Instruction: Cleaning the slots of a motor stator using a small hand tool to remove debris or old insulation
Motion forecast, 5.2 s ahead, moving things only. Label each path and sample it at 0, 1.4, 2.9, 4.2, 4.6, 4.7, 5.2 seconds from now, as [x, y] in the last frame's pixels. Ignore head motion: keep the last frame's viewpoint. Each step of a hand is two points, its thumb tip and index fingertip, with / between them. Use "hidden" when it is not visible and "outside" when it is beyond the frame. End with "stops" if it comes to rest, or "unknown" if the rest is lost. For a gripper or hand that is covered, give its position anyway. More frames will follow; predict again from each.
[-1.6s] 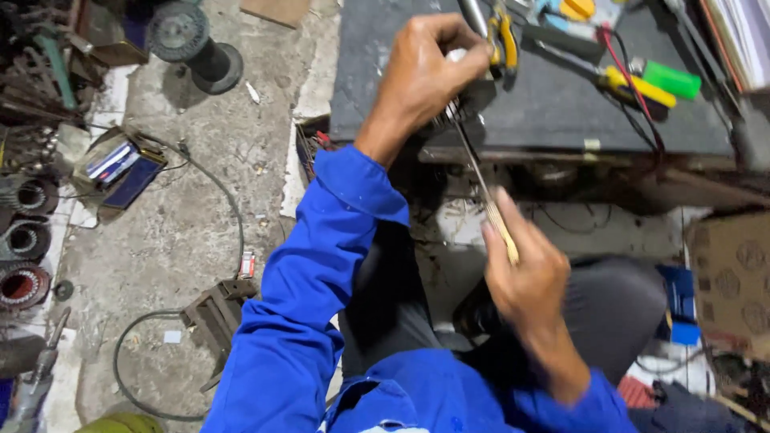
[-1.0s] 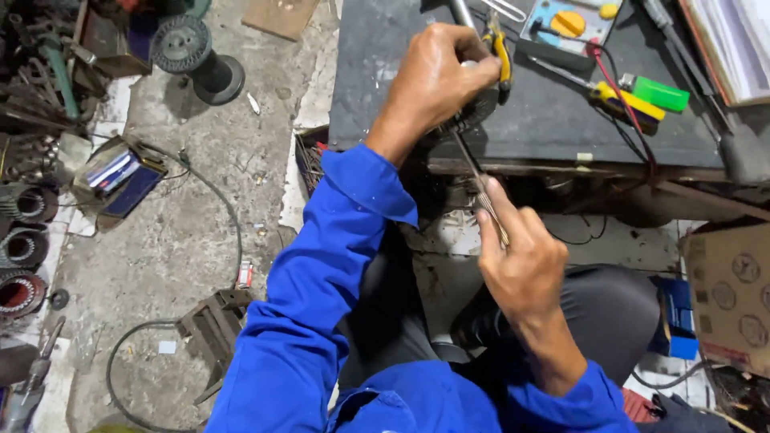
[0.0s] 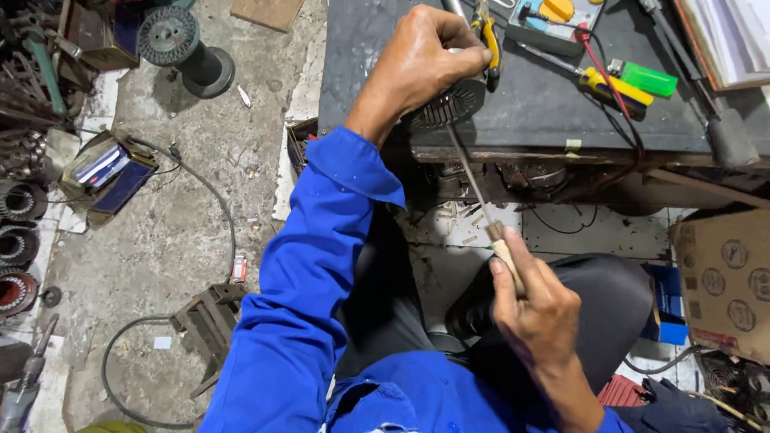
slotted steel motor stator: [450, 96] [456, 92] [460, 89] stops
thin file with wooden handle: [491, 223] [507, 224] [466, 125] [483, 152] [477, 145] [475, 126] [480, 162]
left hand: [483, 57]/[476, 66] [490, 54]/[480, 60] [492, 56]/[485, 60] [492, 45]/[464, 60] stops
right hand: [499, 264]/[509, 230] [515, 263]/[525, 231] [464, 153]/[468, 111] [484, 188]/[491, 148] [482, 177]/[492, 144] [479, 162]/[487, 131] [482, 206]/[494, 162]

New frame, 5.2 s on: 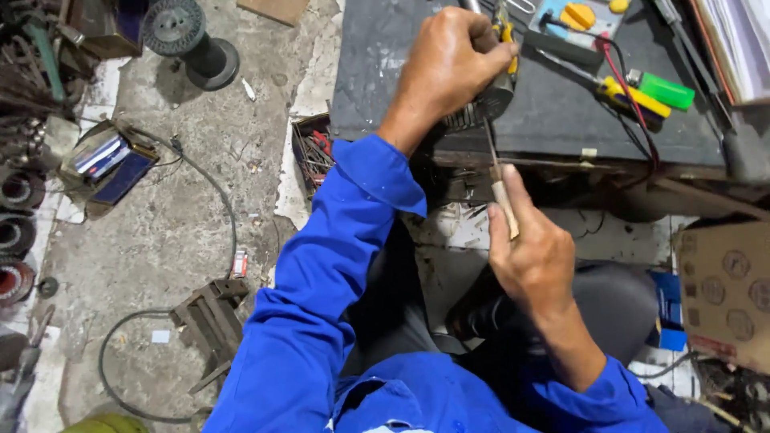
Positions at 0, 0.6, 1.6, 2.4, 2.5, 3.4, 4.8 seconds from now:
slotted steel motor stator: [480, 91] [478, 90] [485, 92] [469, 81] [467, 81] [485, 82] [454, 90]
thin file with wooden handle: [496, 167] [524, 230] [501, 180] [511, 214] [506, 214] [495, 166] [502, 228]
left hand: [515, 45]/[481, 63] [485, 38]/[466, 76] [496, 37]/[477, 67] [483, 17]/[451, 48] [478, 17]/[449, 50] [489, 31]/[453, 67] [428, 48]/[429, 82]
right hand: [495, 211]/[510, 168] [529, 272]/[543, 239] [503, 222]/[514, 180] [517, 257]/[527, 219] [512, 255]/[522, 219] [494, 185]/[498, 147] [519, 268]/[528, 238]

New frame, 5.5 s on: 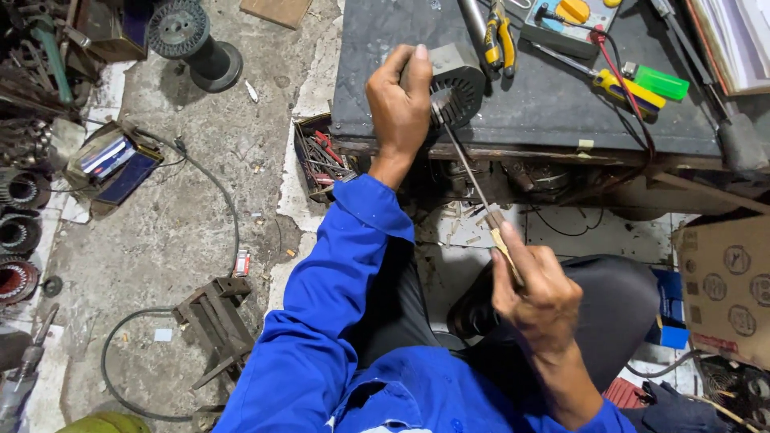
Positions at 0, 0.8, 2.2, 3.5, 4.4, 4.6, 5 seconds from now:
thin file with wooden handle: [488, 209] [469, 160] [488, 167] [514, 205] [491, 165] [479, 131] [604, 233]
left hand: [421, 51]/[428, 79] [432, 75]/[435, 87] [429, 73]/[432, 90] [422, 61]/[425, 86] [428, 69]/[432, 88] [427, 68]/[429, 86] [453, 88]/[436, 79]
right hand: [498, 250]/[506, 225] [479, 195]/[485, 167] [495, 209]/[507, 174] [522, 244]/[534, 217] [490, 201]/[502, 163] [476, 165]/[486, 125] [608, 278]/[634, 244]

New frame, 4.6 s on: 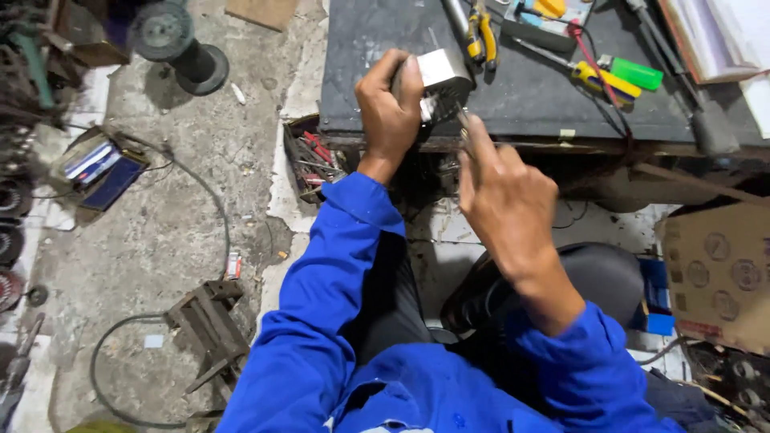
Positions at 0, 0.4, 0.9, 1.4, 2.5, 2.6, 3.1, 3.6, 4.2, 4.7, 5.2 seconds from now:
slotted steel motor stator: [438, 83] [430, 86] [367, 78] [334, 59] [394, 27] [413, 81] [419, 89] [412, 69] [383, 58] [379, 57] [380, 63]
thin file with wooden handle: [464, 123] [588, 220] [577, 208] [590, 165] [558, 148] [561, 148] [558, 150] [541, 148] outside outside outside
left hand: [412, 61]/[414, 79] [437, 80]/[420, 73] [391, 112]/[377, 84] [351, 69]/[306, 27] [433, 67]/outside [441, 118]/[432, 57] [443, 130]/[423, 85] [429, 65]/[417, 28] [382, 30]/[385, 34] [350, 41]/[366, 29] [352, 55]/[364, 29]
right hand: [463, 157]/[471, 116] [593, 263]/[616, 229] [590, 248]/[605, 218] [590, 205]/[606, 176] [568, 184]/[580, 162] [569, 184]/[582, 163] [567, 187]/[580, 165] [555, 190]/[572, 161] outside outside [551, 154]/[545, 128]

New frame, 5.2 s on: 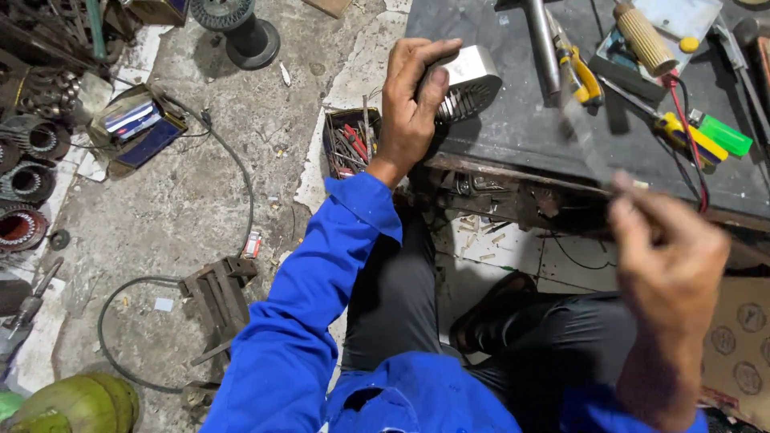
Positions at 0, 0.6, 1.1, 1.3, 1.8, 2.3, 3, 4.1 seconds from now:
flat metal scraper blade: [594, 156] [471, 133] [479, 108] [483, 132] [476, 136] [469, 118] [476, 111] [476, 157]
right hand: [624, 207]/[620, 178] [484, 156]/[488, 167] [488, 130]/[490, 100] [502, 165]/[496, 138] [503, 151]/[482, 149] [495, 158]/[478, 125] [498, 138]/[483, 111] [517, 198]/[490, 165]

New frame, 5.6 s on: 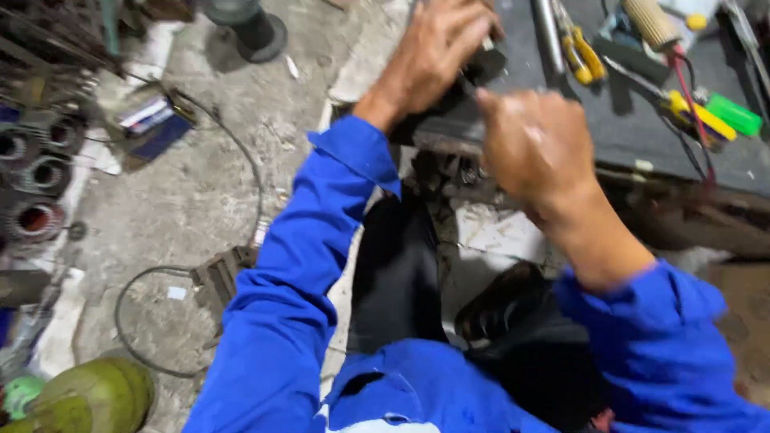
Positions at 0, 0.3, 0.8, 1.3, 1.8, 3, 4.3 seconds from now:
slotted steel motor stator: [476, 58] [473, 58] [475, 60] [473, 68] [456, 69] [446, 70] [440, 68]
flat metal scraper blade: [473, 91] [475, 100] [482, 121] [474, 109] [608, 168] [487, 97] [462, 120]
left hand: [488, 23]/[493, 48] [484, 17]/[494, 38] [485, 12]/[500, 34] [485, 26]/[500, 42] [451, 19]/[464, 15] [448, 117]/[404, 19] [444, 113]/[370, 15]
right hand: [486, 103]/[492, 127] [507, 134]/[498, 132] [487, 137]/[521, 186] [488, 121]/[491, 147] [607, 213]/[612, 198] [529, 147]/[513, 103] [503, 146]/[503, 138]

